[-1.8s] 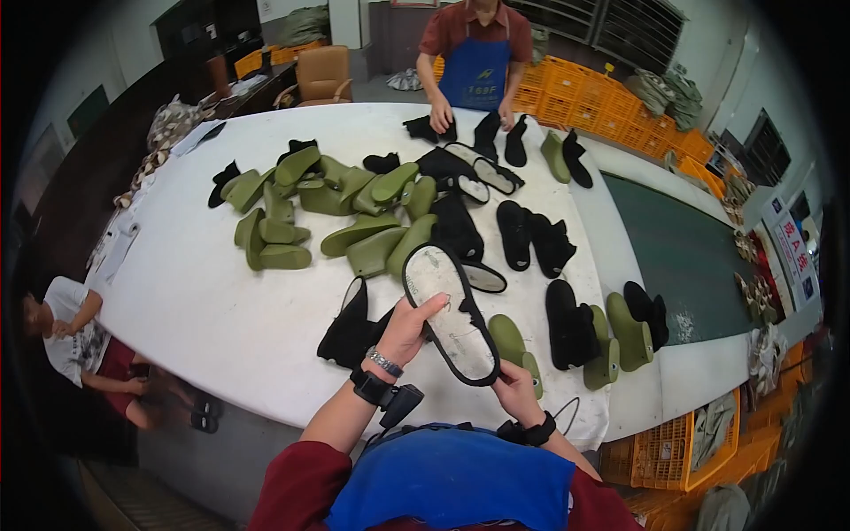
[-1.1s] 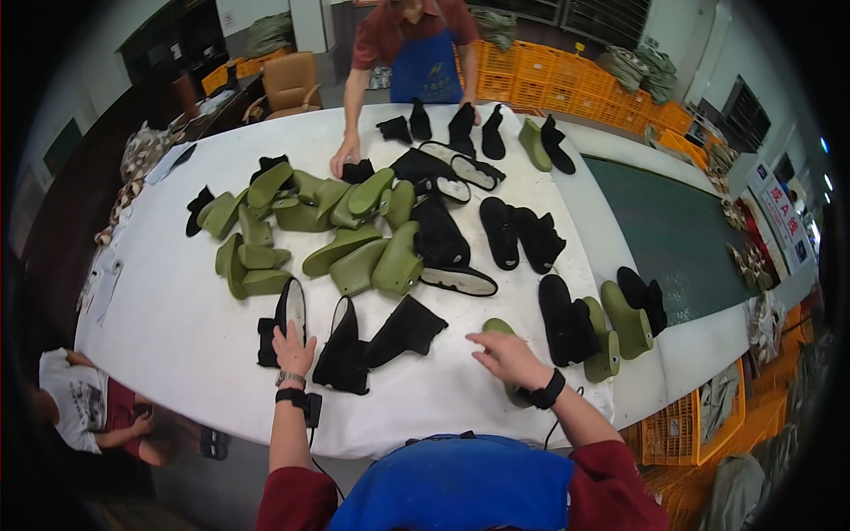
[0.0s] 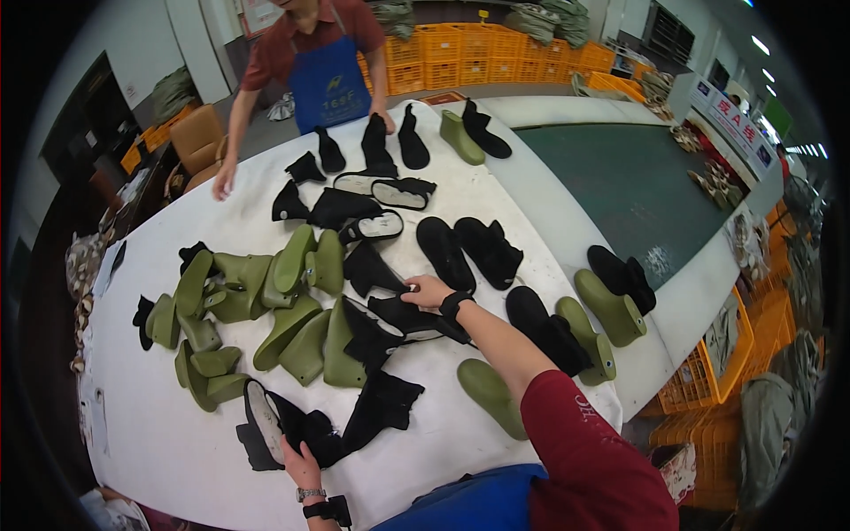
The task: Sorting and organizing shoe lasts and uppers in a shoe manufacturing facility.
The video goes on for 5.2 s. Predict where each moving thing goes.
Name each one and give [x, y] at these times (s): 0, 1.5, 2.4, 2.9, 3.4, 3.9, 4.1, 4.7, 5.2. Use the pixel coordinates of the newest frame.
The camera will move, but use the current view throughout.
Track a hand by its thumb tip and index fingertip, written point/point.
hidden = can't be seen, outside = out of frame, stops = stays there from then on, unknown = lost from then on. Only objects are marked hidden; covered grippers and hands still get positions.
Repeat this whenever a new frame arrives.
black boot upper: [445, 252] [475, 401] [452, 450] [468, 437] [468, 421] [501, 393] stops
green shoe last: [493, 397] [493, 397] [493, 397] [493, 397] [501, 399] [534, 376] stops
left hand: [302, 445]/[283, 435] [438, 467]/[430, 455] [474, 450]/[475, 458] [458, 452]/[455, 457] [477, 459]/[462, 422] [504, 430]/[481, 390] [460, 450]/[455, 422] unknown
right hand: [406, 295]/[408, 282] [544, 413]/[545, 396] [491, 458]/[494, 448] [504, 453]/[510, 443] [513, 431]/[526, 405] [542, 408]/[558, 390] [558, 416]/[568, 394] [586, 399]/[588, 391] [580, 354]/[594, 328]

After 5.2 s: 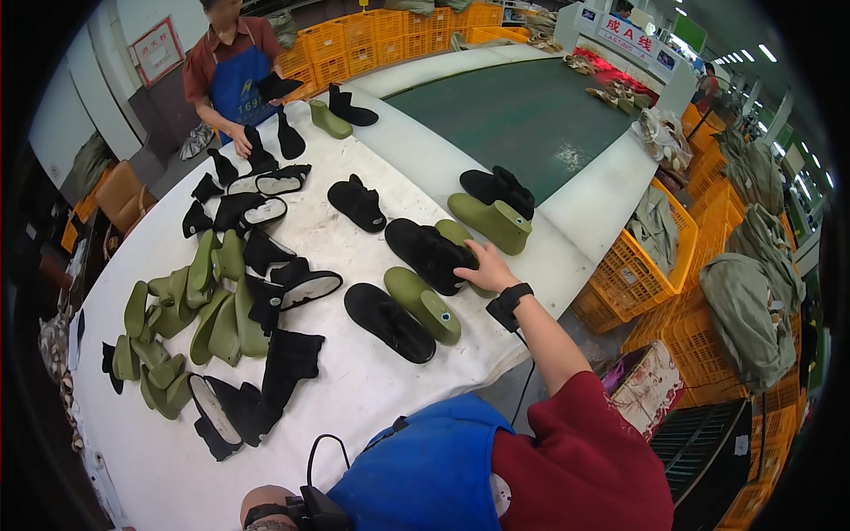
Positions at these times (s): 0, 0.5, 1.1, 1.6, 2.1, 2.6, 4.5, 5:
green shoe last: [490, 222] [490, 222] [490, 222] [490, 222] [490, 222] [507, 181] [509, 190] [509, 190]
black boot upper: [498, 190] [498, 190] [495, 187] [498, 171] [469, 226] [486, 209] stops
right hand: [461, 269]/[469, 241] [455, 276]/[464, 245] [509, 207]/[522, 189] [529, 185]/[532, 183] [504, 231]/[511, 216] [514, 208]/[524, 187] [442, 323]/[431, 308] [441, 378]/[438, 371]

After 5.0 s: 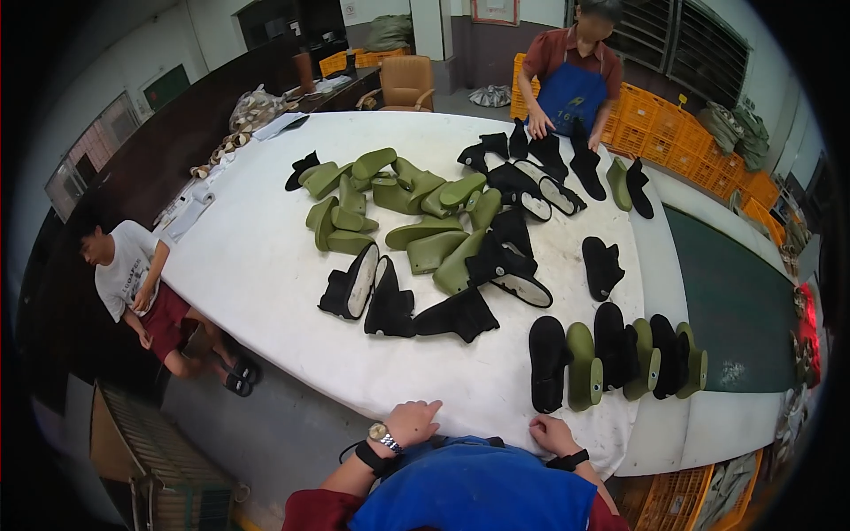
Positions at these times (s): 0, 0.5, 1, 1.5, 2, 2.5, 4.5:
green shoe last: [353, 220] [353, 220] [353, 220] [353, 220] [353, 220] [353, 220] [437, 315]
left hand: [436, 426]/[438, 404] [384, 369]/[391, 349] [401, 244]/[401, 241] [405, 264]/[401, 255] [399, 262]/[395, 255] [378, 226]/[381, 225] [370, 306]/[388, 294]
right hand: [530, 431]/[532, 425] [537, 416]/[541, 425] [542, 421]/[542, 433] [544, 421]/[544, 433] [543, 422]/[543, 435] [545, 427]/[545, 439] [474, 327]/[474, 314]

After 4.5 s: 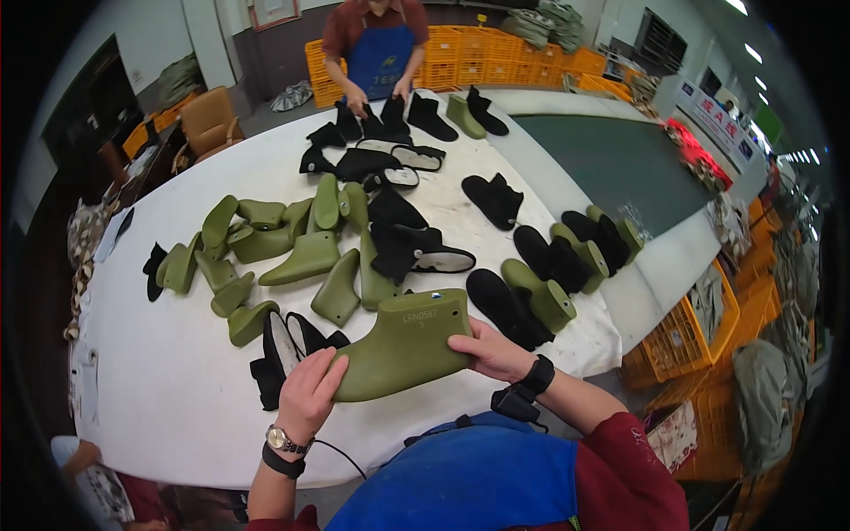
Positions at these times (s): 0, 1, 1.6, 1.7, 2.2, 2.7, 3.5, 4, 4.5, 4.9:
green shoe last: [405, 345] [355, 333] [255, 243] [269, 252] stops
left hand: [333, 381]/[343, 358] [330, 338]/[361, 334] [212, 256]/[233, 258] [215, 250]/[239, 256] [211, 307]/[216, 301] [241, 419]/[224, 423] [251, 420]/[232, 422] [250, 418]/[231, 420] [244, 423]/[226, 426] [243, 411]/[225, 416]
right hand: [453, 334]/[434, 319] [409, 372]/[391, 349] [481, 382]/[487, 390] [480, 381]/[488, 390] [482, 383]/[490, 393] [487, 377]/[496, 388] [501, 373]/[509, 383] [500, 367]/[508, 379] [489, 367]/[500, 382] [490, 365]/[492, 383]

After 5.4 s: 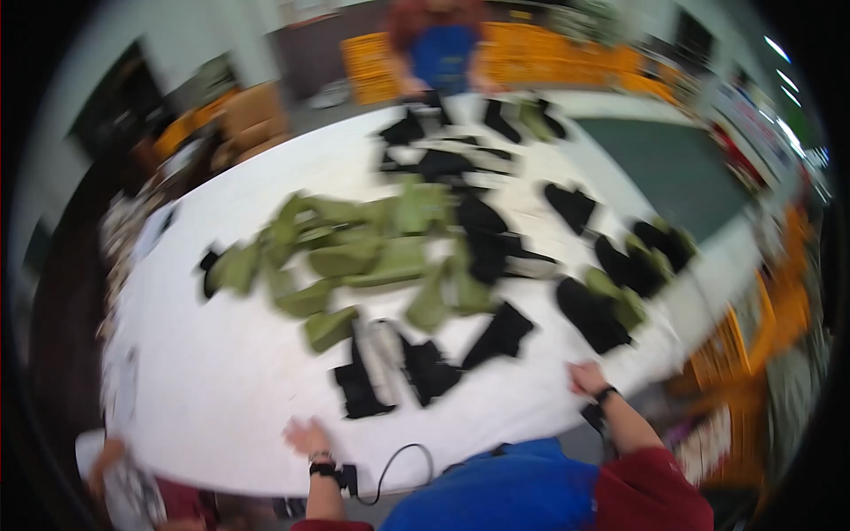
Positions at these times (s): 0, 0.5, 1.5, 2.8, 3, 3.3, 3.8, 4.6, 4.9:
black boot upper with button: [570, 207] [570, 207] [570, 207] [570, 207] [570, 207] [558, 203] [610, 225] [598, 310] [595, 307]
green shoe last: [240, 267] [240, 267] [297, 337] [653, 321] [640, 322] stops
left hand: [309, 418]/[286, 417] [235, 304]/[224, 311] [244, 374]/[256, 364] [577, 367]/[540, 343] [561, 385]/[542, 358] [516, 385]/[504, 365] [545, 354]/[536, 327] [620, 331]/[612, 315] [589, 327]/[565, 300]
right hand: [567, 365]/[573, 383] [580, 362]/[584, 376] [559, 364]/[560, 378] [631, 354]/[614, 349] [648, 246]/[642, 248] [571, 220]/[569, 219] [635, 219]/[624, 226] [626, 338]/[605, 339] [641, 322]/[623, 315]

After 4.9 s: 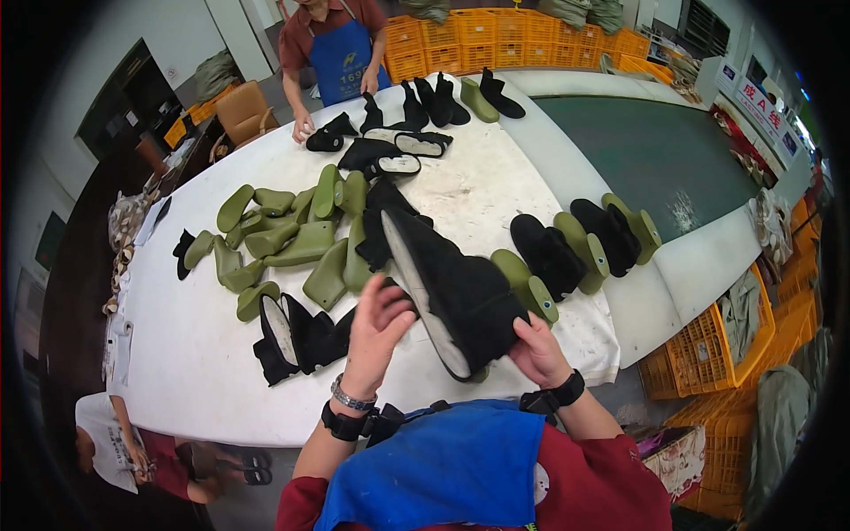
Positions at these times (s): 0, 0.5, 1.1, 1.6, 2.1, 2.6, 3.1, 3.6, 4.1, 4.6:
black boot upper with button: [454, 295] [413, 274] [409, 312] [410, 316] [413, 307] [419, 331] [443, 330] [428, 338] [426, 351] [429, 352]
left hand: [407, 314]/[390, 282] [450, 334]/[447, 328] [451, 345]/[455, 351] [459, 352]/[458, 356] [459, 349]/[449, 350] [450, 366]/[448, 368] [458, 369]/[453, 372] [413, 372]/[409, 363] [416, 368]/[411, 366] [357, 343]/[342, 325]
right hand: [515, 322]/[495, 310] [474, 343]/[470, 331] [466, 358]/[465, 338] [459, 339]/[468, 349] [473, 331]/[479, 343] [448, 357]/[471, 360] [470, 387]/[483, 380] [467, 402]/[478, 393] [448, 405]/[456, 394] [459, 395]/[468, 386]

